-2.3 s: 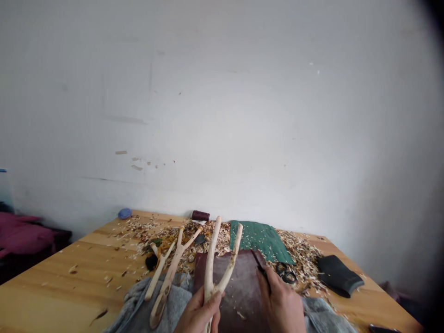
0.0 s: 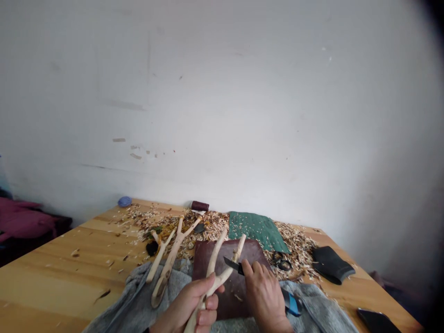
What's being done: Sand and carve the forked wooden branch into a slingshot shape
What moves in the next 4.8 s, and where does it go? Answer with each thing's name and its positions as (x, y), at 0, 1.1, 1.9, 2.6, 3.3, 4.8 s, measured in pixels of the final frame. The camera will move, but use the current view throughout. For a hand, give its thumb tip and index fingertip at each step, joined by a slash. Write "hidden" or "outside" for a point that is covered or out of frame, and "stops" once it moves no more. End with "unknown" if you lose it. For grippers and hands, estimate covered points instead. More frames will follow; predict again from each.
large pale forked wooden branch: (212, 282) (215, 282) (214, 280) (213, 284) (206, 283) (202, 299)
carving knife with blue and black handle: (258, 279) (253, 286) (253, 283) (252, 290) (256, 273) (238, 295)
left hand: (217, 274)/(221, 289) (227, 287)/(231, 283) (217, 272)/(226, 274) (223, 283)/(219, 304) (211, 272)/(210, 293) (212, 295)/(203, 304)
right hand: (256, 277)/(244, 266) (248, 277)/(240, 266) (254, 278)/(242, 269) (249, 282)/(236, 269) (251, 272)/(247, 264) (240, 296)/(237, 303)

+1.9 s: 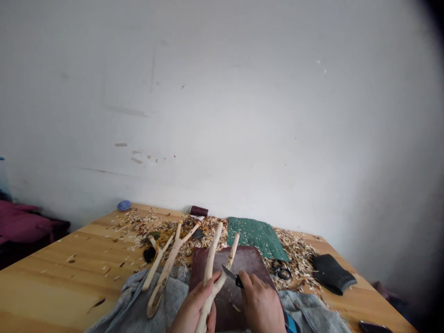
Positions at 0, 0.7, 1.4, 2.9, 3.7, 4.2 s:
large pale forked wooden branch: (211, 288) (210, 292) (203, 291) (199, 308) (201, 310) (198, 306)
carving knife with blue and black handle: (251, 292) (250, 299) (254, 281) (236, 305) (230, 297) (235, 302)
left hand: (214, 280)/(224, 282) (221, 291)/(216, 313) (209, 280)/(207, 302) (209, 304)/(200, 313) (214, 306)/(203, 310) (203, 302)/(201, 310)
right hand: (252, 287)/(240, 277) (248, 291)/(235, 277) (249, 280)/(245, 271) (237, 306)/(235, 313) (230, 297)/(228, 305) (235, 303)/(234, 314)

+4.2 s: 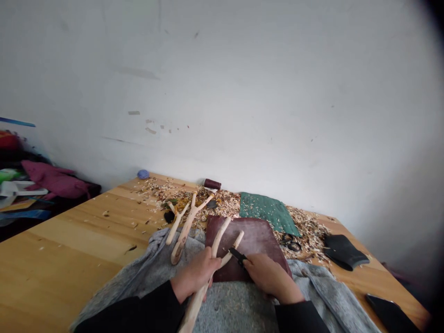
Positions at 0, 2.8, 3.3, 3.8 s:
carving knife with blue and black handle: (246, 262) (248, 262) (247, 261) (251, 252)
left hand: (218, 259)/(216, 264) (225, 258)/(219, 268) (224, 261)/(222, 266) (224, 251)/(220, 258)
right hand: (246, 263)/(244, 271) (249, 263)/(247, 273) (246, 261)/(245, 270) (250, 247)/(250, 262)

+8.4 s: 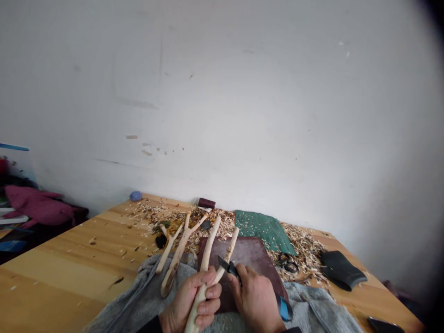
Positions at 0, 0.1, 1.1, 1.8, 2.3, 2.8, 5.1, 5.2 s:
large pale forked wooden branch: (208, 278) (208, 277) (209, 270) (217, 274) (209, 274) (205, 274) stops
carving knife with blue and black handle: (250, 284) (250, 283) (249, 284) (248, 282) (249, 282) (262, 275) (247, 271) (242, 273)
left hand: (216, 270)/(209, 293) (216, 270)/(209, 293) (219, 275)/(213, 283) (230, 286)/(222, 291) (216, 267)/(214, 297) (214, 265)/(210, 289) (217, 271)/(214, 284) (215, 268)/(213, 285)
right hand: (232, 273)/(235, 277) (232, 272)/(235, 276) (232, 272)/(235, 277) (232, 270)/(234, 277) (235, 273)/(238, 286) (258, 258)/(250, 243) (244, 271)/(244, 278) (242, 273)/(241, 280)

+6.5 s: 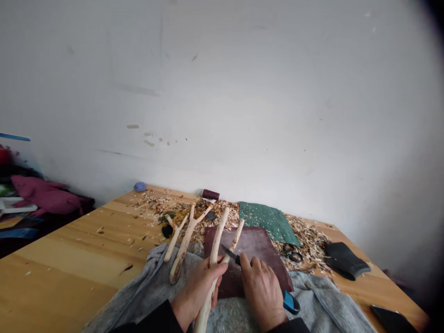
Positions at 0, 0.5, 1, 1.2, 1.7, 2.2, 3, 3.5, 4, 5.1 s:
left hand: (230, 265)/(228, 270) (233, 267)/(229, 273) (230, 273)/(226, 278) (232, 273)/(230, 273) (231, 264)/(231, 272) (229, 261)/(223, 284) (237, 272)/(232, 279) (233, 268)/(234, 274) (231, 272)/(234, 270) (234, 269)/(234, 275)

